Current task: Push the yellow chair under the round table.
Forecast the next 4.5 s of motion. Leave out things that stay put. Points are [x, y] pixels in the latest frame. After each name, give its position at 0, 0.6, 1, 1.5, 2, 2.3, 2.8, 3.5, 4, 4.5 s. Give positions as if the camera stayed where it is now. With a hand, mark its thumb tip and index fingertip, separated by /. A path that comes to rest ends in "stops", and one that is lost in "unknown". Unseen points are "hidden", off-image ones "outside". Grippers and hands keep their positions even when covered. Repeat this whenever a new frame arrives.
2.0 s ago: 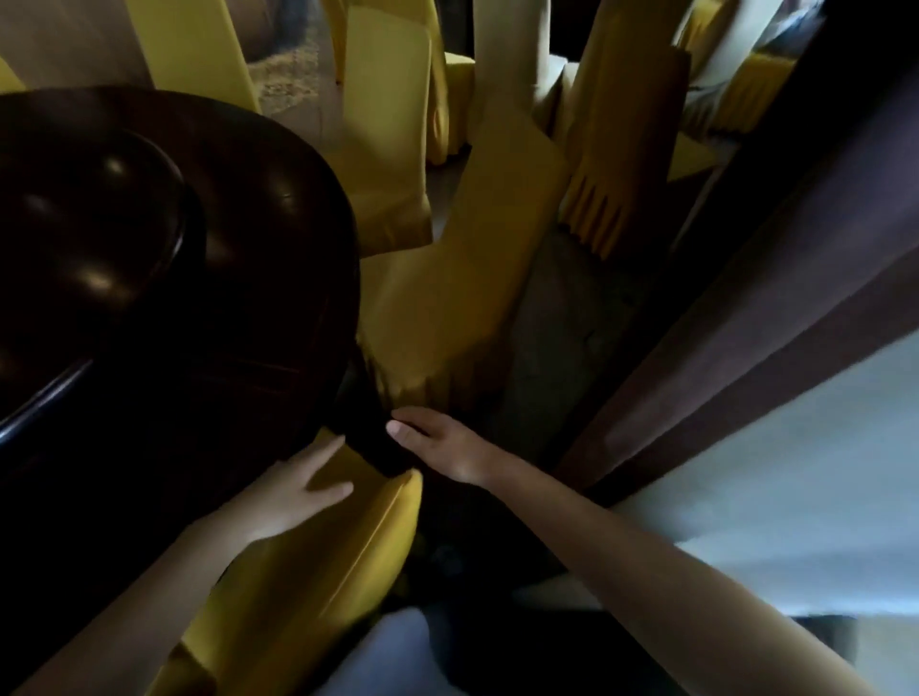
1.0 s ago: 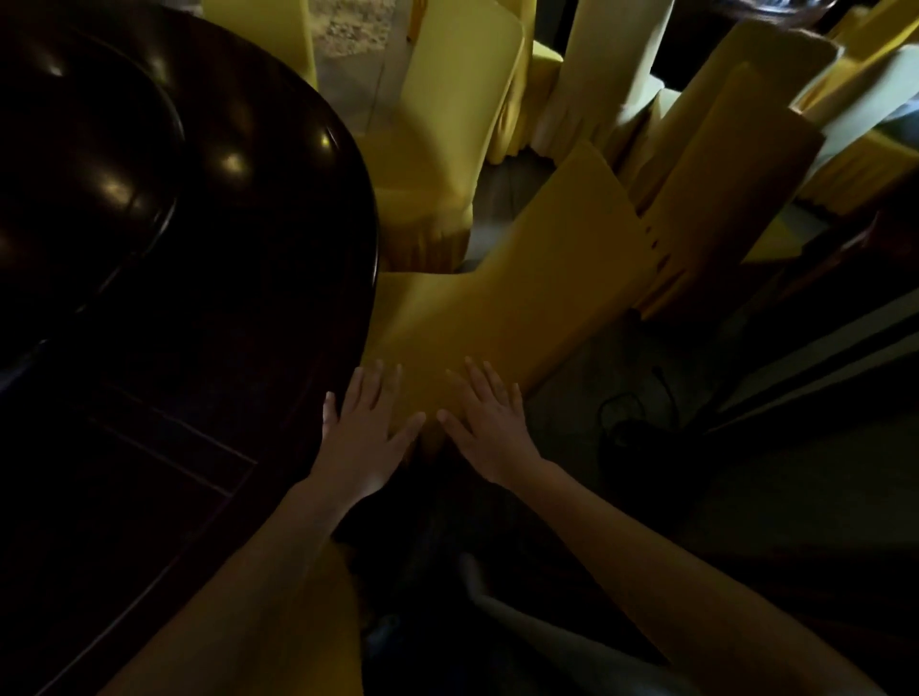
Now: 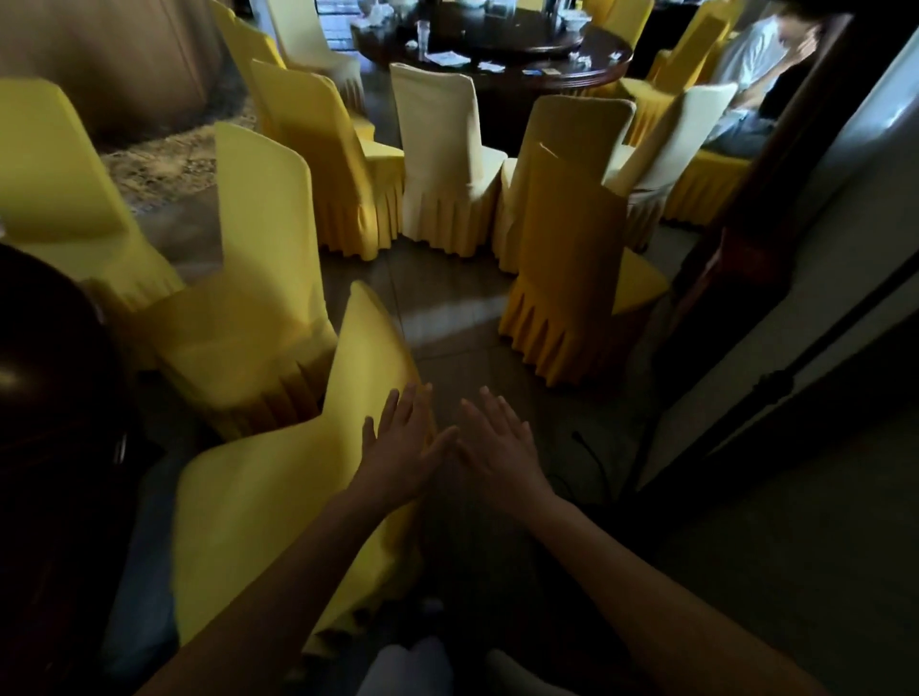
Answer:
yellow covered chair: [323, 466] [323, 466] [323, 466] [340, 460] [338, 453] [313, 465] [246, 483] [193, 479] [201, 474] [186, 299]
left hand: [450, 424]/[427, 379] [456, 298]/[429, 273] [409, 319]/[370, 291] [419, 365]/[384, 374] [414, 352]/[386, 390] [363, 380]/[344, 417] [254, 435]/[237, 458] [148, 423]/[144, 462] [150, 431]/[143, 460] [214, 303]/[167, 301]
right hand: [454, 438]/[462, 397] [464, 329]/[463, 296] [398, 298]/[386, 274] [403, 343]/[369, 348] [393, 344]/[367, 345] [349, 356]/[328, 355] [243, 384]/[225, 383] [156, 394]/[109, 386] [153, 391]/[127, 382] [245, 286]/[211, 270]

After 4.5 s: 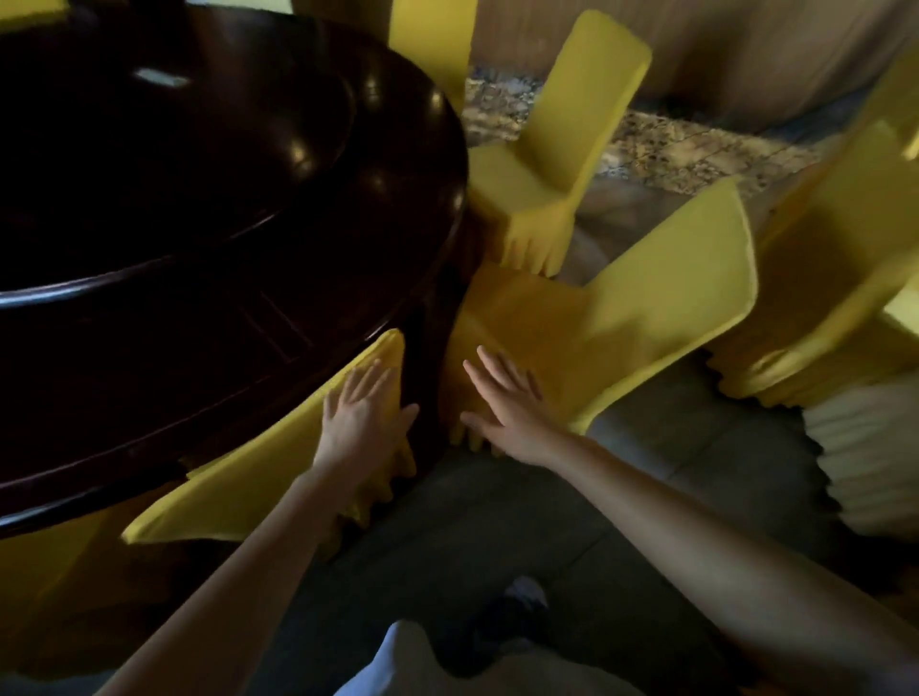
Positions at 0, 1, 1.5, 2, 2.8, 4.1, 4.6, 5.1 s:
yellow covered chair: [589, 337] [589, 337] [589, 337] [589, 337] [581, 329] [539, 343] [506, 322] [484, 305]
left hand: [411, 403]/[392, 357] [756, 320]/[742, 277] [726, 222]/[705, 193] [701, 214]/[675, 187] [789, 234]/[721, 262] [689, 283]/[651, 299] [621, 249]/[586, 264] [592, 224]/[553, 241]
right hand: [460, 412]/[466, 358] [760, 322]/[777, 291] [734, 229]/[741, 204] [735, 201]/[730, 178] [745, 235]/[709, 230] [683, 237]/[664, 244] [629, 226]/[608, 218] [595, 202]/[575, 198]

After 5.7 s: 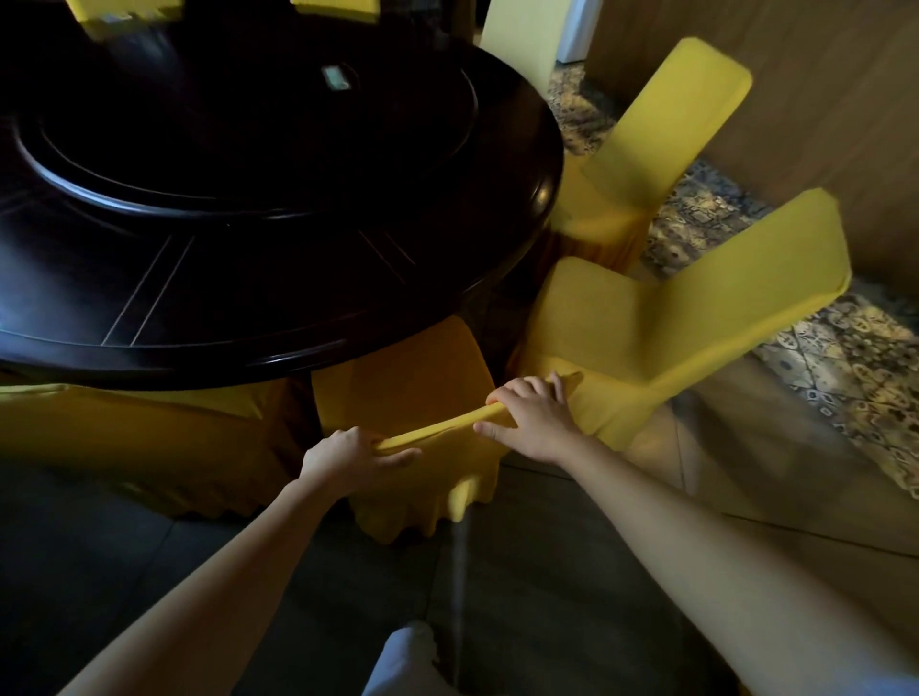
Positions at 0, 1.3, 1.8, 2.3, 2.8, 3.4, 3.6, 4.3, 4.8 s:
yellow covered chair: [424, 428] [446, 425] stops
yellow covered chair: [646, 337] [646, 337] [646, 337] [646, 337] [646, 337] [645, 323] [650, 322] [620, 310] [577, 287]
left hand: [420, 450]/[387, 440] [863, 383]/[846, 328] outside outside [875, 211]/[852, 183] [839, 250]/[795, 255] [845, 255]/[808, 265] [807, 227]/[759, 257] [729, 198]/[701, 228]
right hand: [476, 419]/[487, 399] [858, 389]/[873, 349] outside outside [895, 216]/[893, 192] [837, 226]/[799, 222] [840, 228]/[804, 228] [792, 215]/[759, 216] [722, 185]/[695, 188]

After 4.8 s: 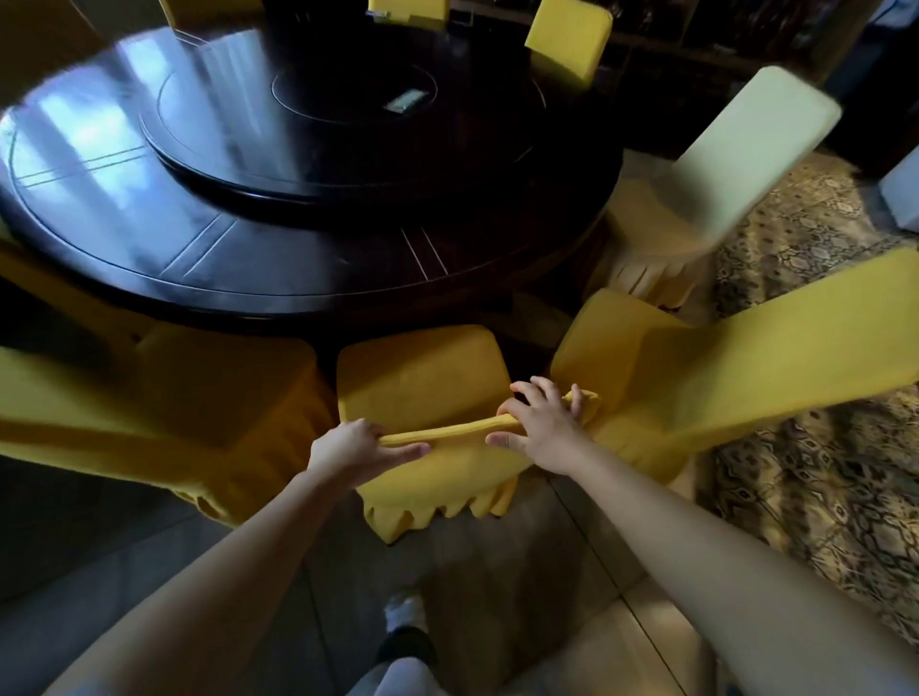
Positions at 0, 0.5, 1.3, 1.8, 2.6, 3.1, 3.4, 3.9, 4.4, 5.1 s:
yellow covered chair: [438, 428] [436, 402] [437, 404] [441, 417] stops
yellow covered chair: [682, 380] [682, 380] [682, 380] [682, 380] [682, 380] [682, 380] [682, 380] [682, 380] [682, 380] [731, 357]
left hand: [433, 449]/[392, 456] [428, 384]/[387, 400] [423, 381]/[397, 383] [552, 373]/[541, 339] outside outside outside outside [918, 260]/[875, 232] outside/[898, 327]
right hand: [487, 432]/[498, 412] [475, 373]/[491, 365] [480, 375]/[492, 354] [579, 374]/[587, 336] outside outside outside outside outside/[903, 228] outside/[885, 290]

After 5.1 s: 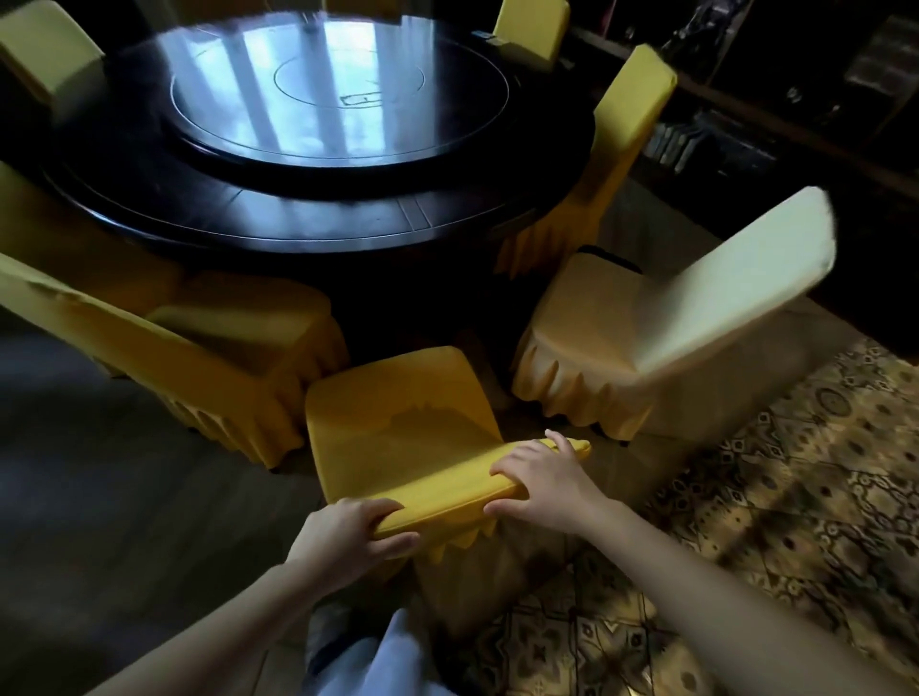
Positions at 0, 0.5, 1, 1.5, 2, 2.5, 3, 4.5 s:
yellow covered chair: [424, 466] [426, 439] [425, 390] [434, 358] [433, 354] [436, 357] [411, 368] [411, 368]
left hand: [422, 539]/[410, 504] [436, 467]/[416, 446] [435, 373]/[411, 362] [442, 303]/[420, 300] [444, 289]/[424, 295] [446, 289]/[424, 310] [579, 248]/[573, 244] outside
right hand: [484, 502]/[488, 467] [486, 436]/[498, 417] [480, 347]/[490, 344] [483, 291]/[494, 288] [483, 286]/[487, 276] [490, 280]/[493, 269] [582, 268]/[585, 246] outside

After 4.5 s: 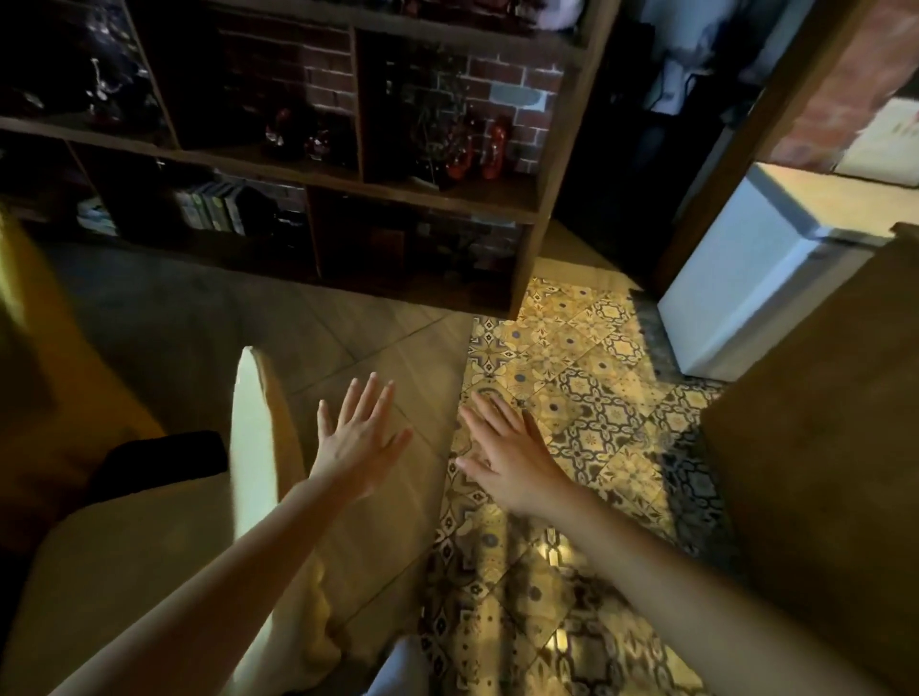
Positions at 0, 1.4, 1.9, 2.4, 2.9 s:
cream covered chair: [208, 531] [212, 567] [179, 569] [88, 576] [42, 573]
left hand: [414, 424]/[393, 375] [296, 463]/[267, 481] [236, 466]/[202, 492] [81, 482]/[43, 511] outside
right hand: [456, 454]/[462, 400] [271, 412]/[249, 403] [215, 413]/[201, 402] [75, 423]/[74, 409] outside

